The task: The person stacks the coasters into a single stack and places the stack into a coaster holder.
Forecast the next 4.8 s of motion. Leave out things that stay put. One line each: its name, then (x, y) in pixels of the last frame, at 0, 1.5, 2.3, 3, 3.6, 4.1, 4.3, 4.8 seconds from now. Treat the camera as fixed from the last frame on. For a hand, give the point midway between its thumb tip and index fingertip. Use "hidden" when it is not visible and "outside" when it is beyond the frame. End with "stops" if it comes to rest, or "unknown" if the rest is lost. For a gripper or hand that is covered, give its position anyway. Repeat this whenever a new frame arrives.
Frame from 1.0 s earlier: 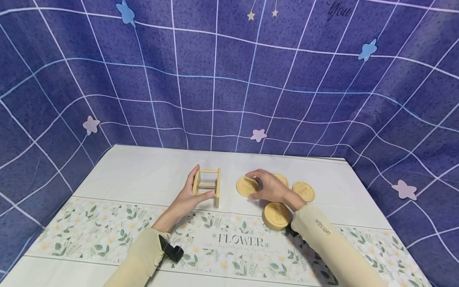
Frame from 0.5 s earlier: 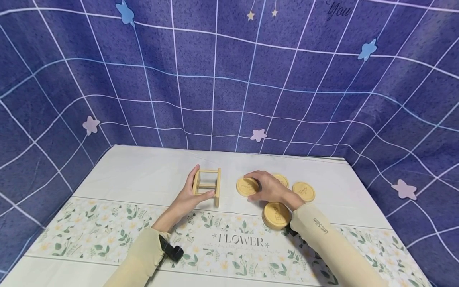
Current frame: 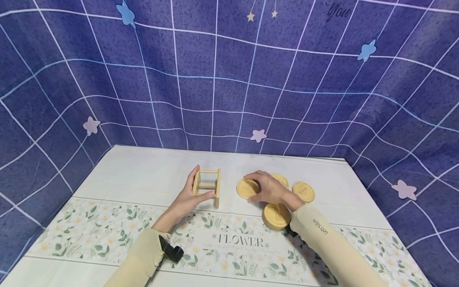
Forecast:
round wooden coaster: (247, 188) (250, 189) (254, 188) (260, 186) (264, 189) (268, 192) (269, 193) (272, 197)
right hand: (242, 189) (243, 191) (247, 189) (253, 186) (256, 189) (260, 193) (261, 194) (265, 198)

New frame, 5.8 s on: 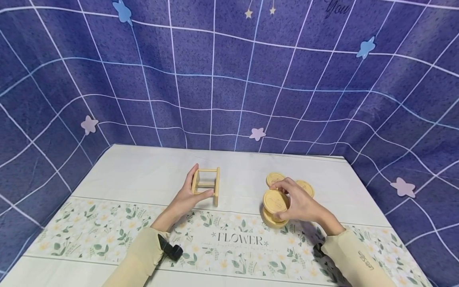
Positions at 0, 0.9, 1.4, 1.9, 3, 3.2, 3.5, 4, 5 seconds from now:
right hand: (267, 203) (268, 209) (269, 212) (268, 212) (268, 212) (269, 210) (270, 205) (274, 193) (274, 182)

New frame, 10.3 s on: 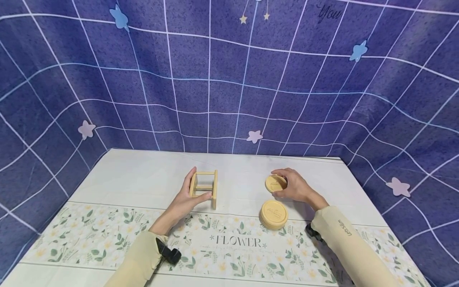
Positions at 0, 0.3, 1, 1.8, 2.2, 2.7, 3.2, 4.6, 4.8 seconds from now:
round wooden coaster: (275, 184) (276, 184) (279, 184) (282, 185) (282, 186) (284, 188) (284, 192) (281, 203) (280, 205)
right hand: (268, 184) (268, 184) (271, 183) (272, 184) (273, 185) (274, 188) (275, 191) (271, 204) (270, 205)

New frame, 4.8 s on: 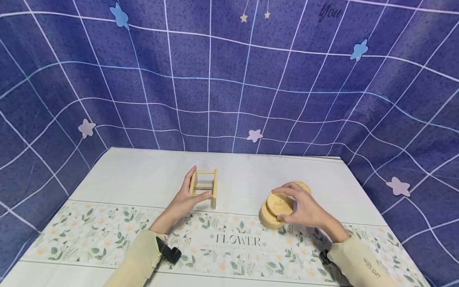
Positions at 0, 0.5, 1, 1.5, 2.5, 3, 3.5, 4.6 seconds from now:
right hand: (270, 204) (268, 208) (267, 210) (266, 210) (267, 209) (270, 204) (274, 198) (286, 189)

